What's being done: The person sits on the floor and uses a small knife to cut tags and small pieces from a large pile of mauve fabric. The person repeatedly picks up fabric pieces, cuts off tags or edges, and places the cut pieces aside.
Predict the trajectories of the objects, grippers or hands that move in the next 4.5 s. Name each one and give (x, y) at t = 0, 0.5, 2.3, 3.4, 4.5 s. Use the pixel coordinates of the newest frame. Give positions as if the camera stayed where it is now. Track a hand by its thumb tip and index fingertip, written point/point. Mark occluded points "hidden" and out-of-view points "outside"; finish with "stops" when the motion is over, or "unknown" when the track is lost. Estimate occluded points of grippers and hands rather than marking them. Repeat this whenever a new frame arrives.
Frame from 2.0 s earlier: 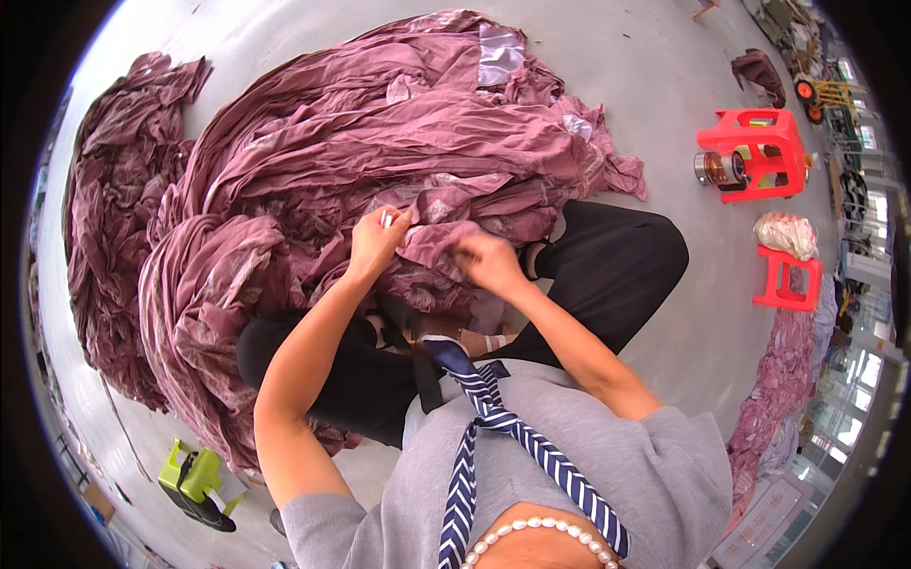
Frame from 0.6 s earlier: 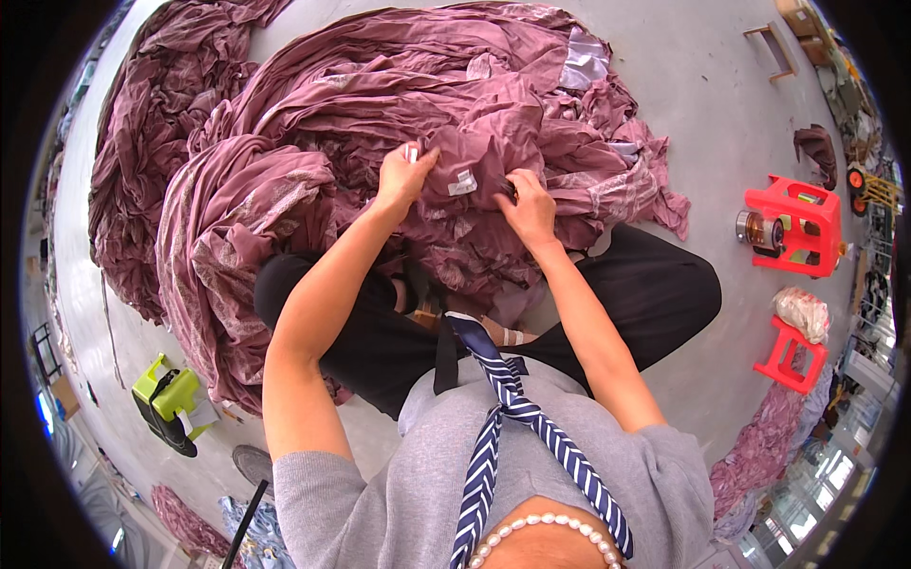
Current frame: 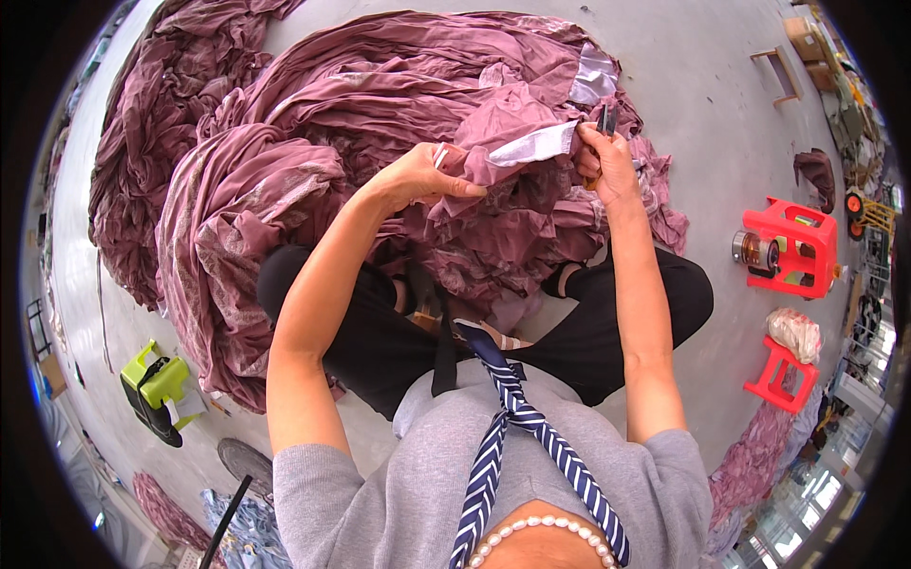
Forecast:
mauve fabric garment: (505, 159) (495, 151) (517, 172) (390, 132) (535, 177)
small black and orange thread snips: (604, 131) (593, 126) (565, 129) hidden hidden
left hand: (476, 195)/(478, 173) (457, 130)/(466, 135) (489, 174)/(493, 196) (256, 90)/(283, 76) outside
right hand: (583, 127)/(585, 130) (571, 117)/(578, 111) (535, 123)/(534, 124) (481, 201)/(523, 166) (572, 145)/(575, 138)

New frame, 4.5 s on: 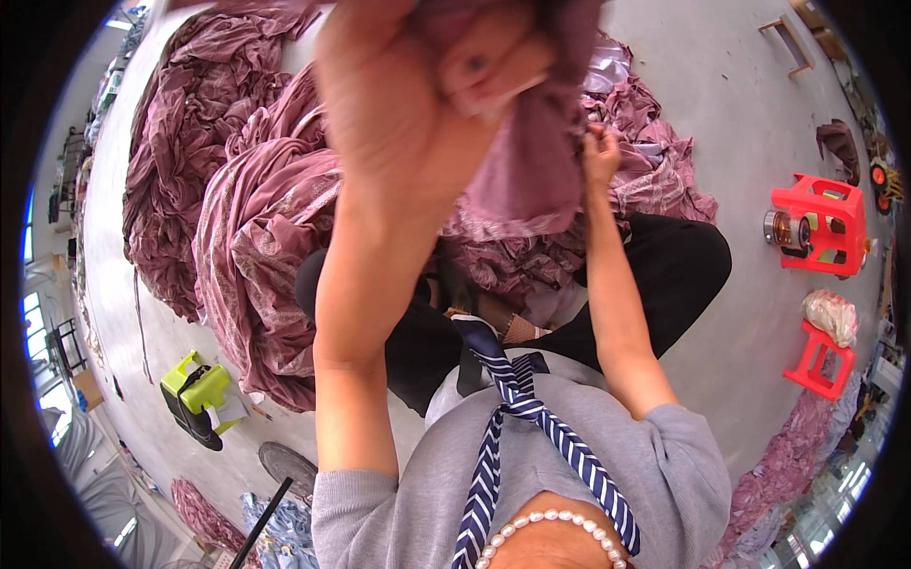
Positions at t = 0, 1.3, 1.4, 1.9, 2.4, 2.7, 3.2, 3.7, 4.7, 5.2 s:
mauve fabric garment: (527, 156) (468, 159) (469, 146) (474, 167) (497, 179) (495, 197) (509, 183) (504, 170) (478, 188) (482, 184)
small black and orange thread snips: hidden hidden (539, 132) (556, 147) (577, 168) (570, 167) (584, 161) (596, 163) (529, 178) hidden
bunch of small white tags: hidden (416, 139) (432, 154) (431, 165) (450, 185) (461, 169) (457, 185) (447, 179) (423, 163) (430, 172)
left hand: outside (452, 130)/(449, 124) (471, 150)/(466, 152) (473, 168)/(461, 172) (464, 197)/(456, 188) (504, 168)/(506, 162) (493, 183)/(478, 194) (466, 159)/(464, 165) (476, 163)/(469, 160) (477, 174)/(477, 162)
right hand: (586, 132)/(588, 125) (531, 140)/(538, 135) (531, 133)/(535, 129) (511, 206)/(518, 202) (550, 162)/(549, 161) (540, 164)/(537, 165) (569, 148)/(563, 152) (584, 147)/(582, 150) (502, 168)/(506, 162) (503, 163)/(509, 161)

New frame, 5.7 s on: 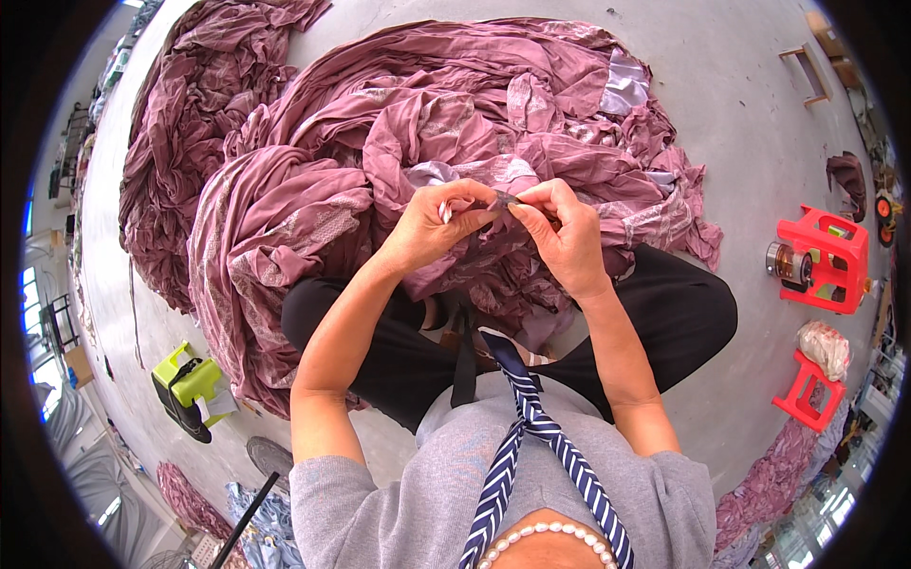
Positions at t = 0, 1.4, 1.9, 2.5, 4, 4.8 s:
mauve fabric garment: (491, 235) (485, 228) (481, 236) (396, 183) (474, 220) (473, 216)
small black and orange thread snips: hidden (546, 191) (525, 211) (607, 203) (523, 186) (534, 184)
bunch of small white tags: (446, 211) hidden (432, 195) hidden (441, 173) (427, 171)
left hand: (490, 219)/(491, 205) (470, 194)/(480, 203) (478, 198)/(483, 206) (215, 159)/(218, 159) (495, 192)/(494, 187) (485, 183)/(473, 188)
right hand: (517, 204)/(525, 200) (541, 196)/(550, 183) (516, 214)/(529, 203) (589, 185)/(588, 190) (512, 170)/(517, 160) (517, 191)/(535, 173)

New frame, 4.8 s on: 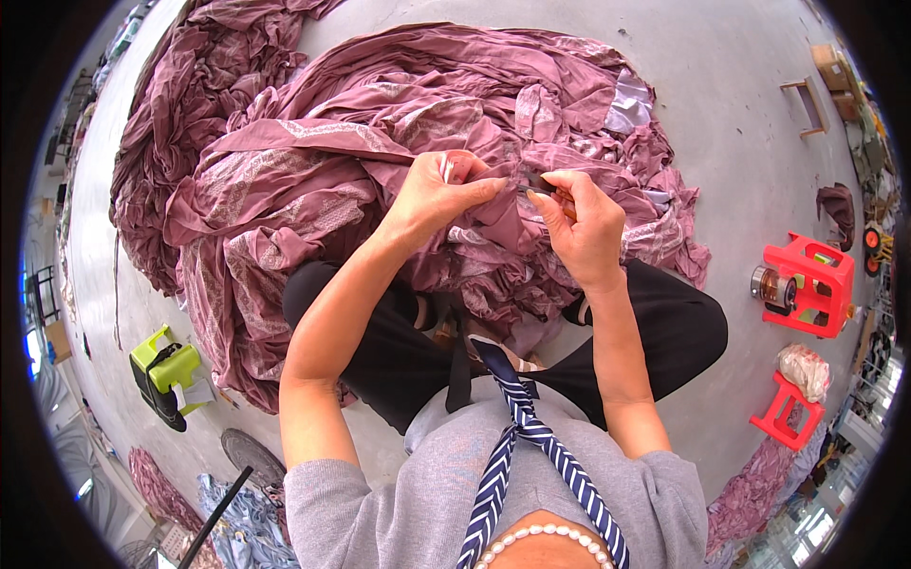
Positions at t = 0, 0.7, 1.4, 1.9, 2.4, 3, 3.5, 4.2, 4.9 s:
mauve fabric garment: (487, 216) (485, 224) (485, 227) (495, 224) (493, 225) (480, 189) (495, 176) (508, 212) (503, 212)
small black and orange thread snips: (549, 191) (537, 191) (604, 164) (570, 179) (536, 195) (536, 195) (536, 195) (568, 190) (579, 195)
left hand: (502, 185)/(489, 189) (503, 197)/(493, 197) (504, 201)/(496, 200) (498, 194)/(487, 197) (502, 200)/(494, 199) (482, 194)/(472, 193) (489, 205)/(490, 181) (496, 191)/(507, 183) (486, 164)/(490, 174)
right hand: (532, 195)/(551, 180) (525, 195)/(544, 181) (573, 153)/(578, 164) (533, 204)/(534, 194) (528, 199)/(544, 187) (492, 212)/(514, 183) (517, 185)/(531, 184) (533, 197)/(530, 196) (553, 192)/(545, 190)

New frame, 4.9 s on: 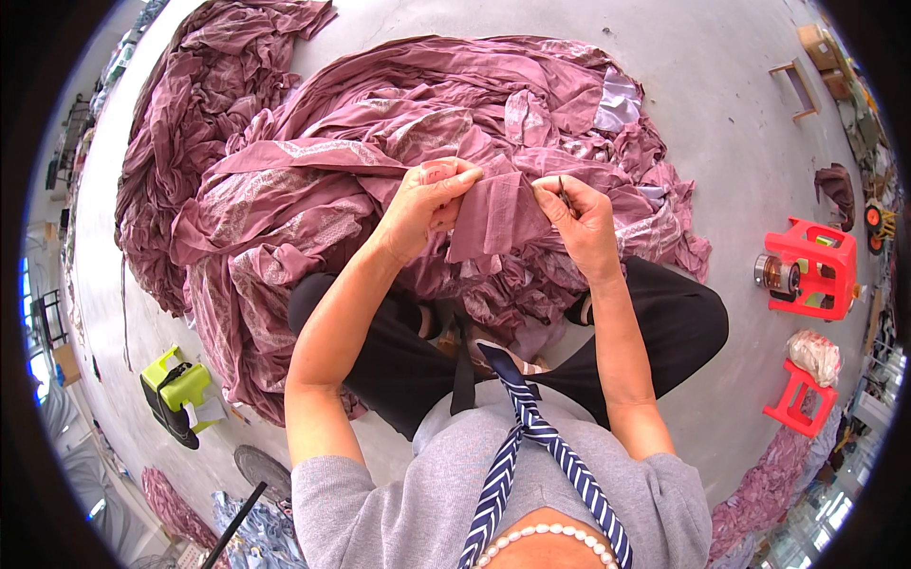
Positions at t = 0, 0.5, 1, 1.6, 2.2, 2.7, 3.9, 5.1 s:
mauve fabric garment: (491, 216) (485, 213) (506, 208) (491, 196) (485, 202) (491, 197) (480, 222) (478, 233)
small black and orange thread snips: (564, 195) (554, 196) (589, 183) (600, 172) (550, 190) (665, 176) (527, 194) (521, 203)
bunch of small white tags: hidden (427, 176) hidden hidden hidden (410, 185) (455, 231) (462, 217)
left hand: (471, 171)/(476, 181) (470, 158)/(471, 157) (480, 196)/(483, 193) (437, 170)/(454, 158) (449, 183)/(467, 171) (465, 196)/(429, 194) (490, 244)/(469, 235) (483, 212)/(477, 202)
right hand: (538, 194)/(531, 192) (518, 197)/(517, 197) (559, 179)/(552, 179) (580, 165)/(574, 176) (515, 190)/(517, 175) (648, 149)/(646, 159) (509, 193)/(510, 196) (491, 205)/(493, 201)

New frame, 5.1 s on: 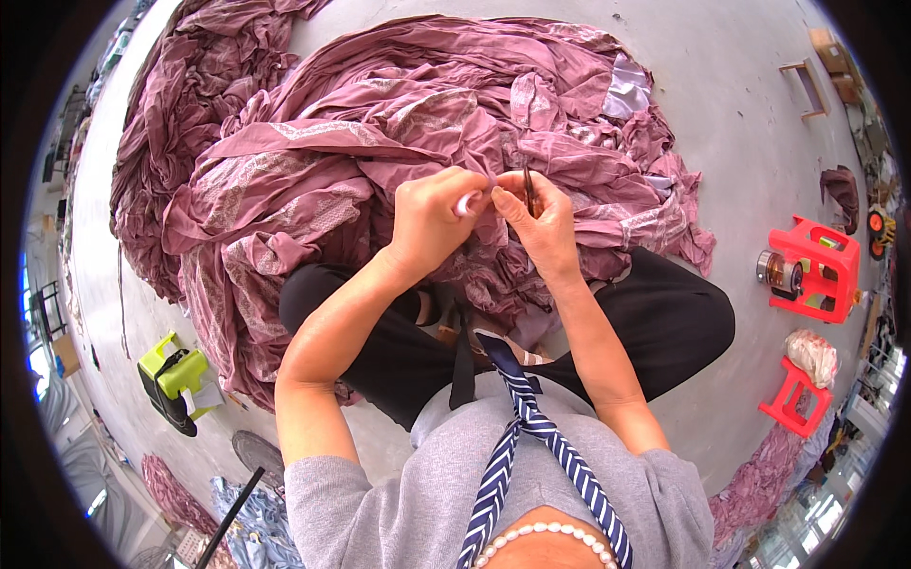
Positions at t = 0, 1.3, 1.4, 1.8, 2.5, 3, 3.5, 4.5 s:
mauve fabric garment: (484, 220) (484, 212) (475, 205) (472, 205) (474, 208) (473, 205) (483, 210) (469, 214)
small black and orange thread snips: (530, 191) (526, 229) (513, 240) (520, 229) (503, 183) (524, 201) (560, 179) (516, 199)
bunch of small white tags: (467, 203) (442, 179) (422, 171) (423, 165) (429, 173) (419, 176) stops
left hand: (489, 199)/(483, 188) (473, 180)/(461, 177) (467, 173)/(455, 170) (463, 160)/(465, 156) (471, 170)/(470, 166) (468, 172)/(467, 172) (463, 176)/(453, 178) (467, 165)/(473, 178)
right hand: (498, 192)/(500, 188) (513, 225)/(516, 210) (505, 230)/(509, 211) (501, 221)/(515, 198) (496, 188)/(515, 179) (510, 194)/(518, 182) (538, 176)/(530, 187) (508, 208)/(527, 190)

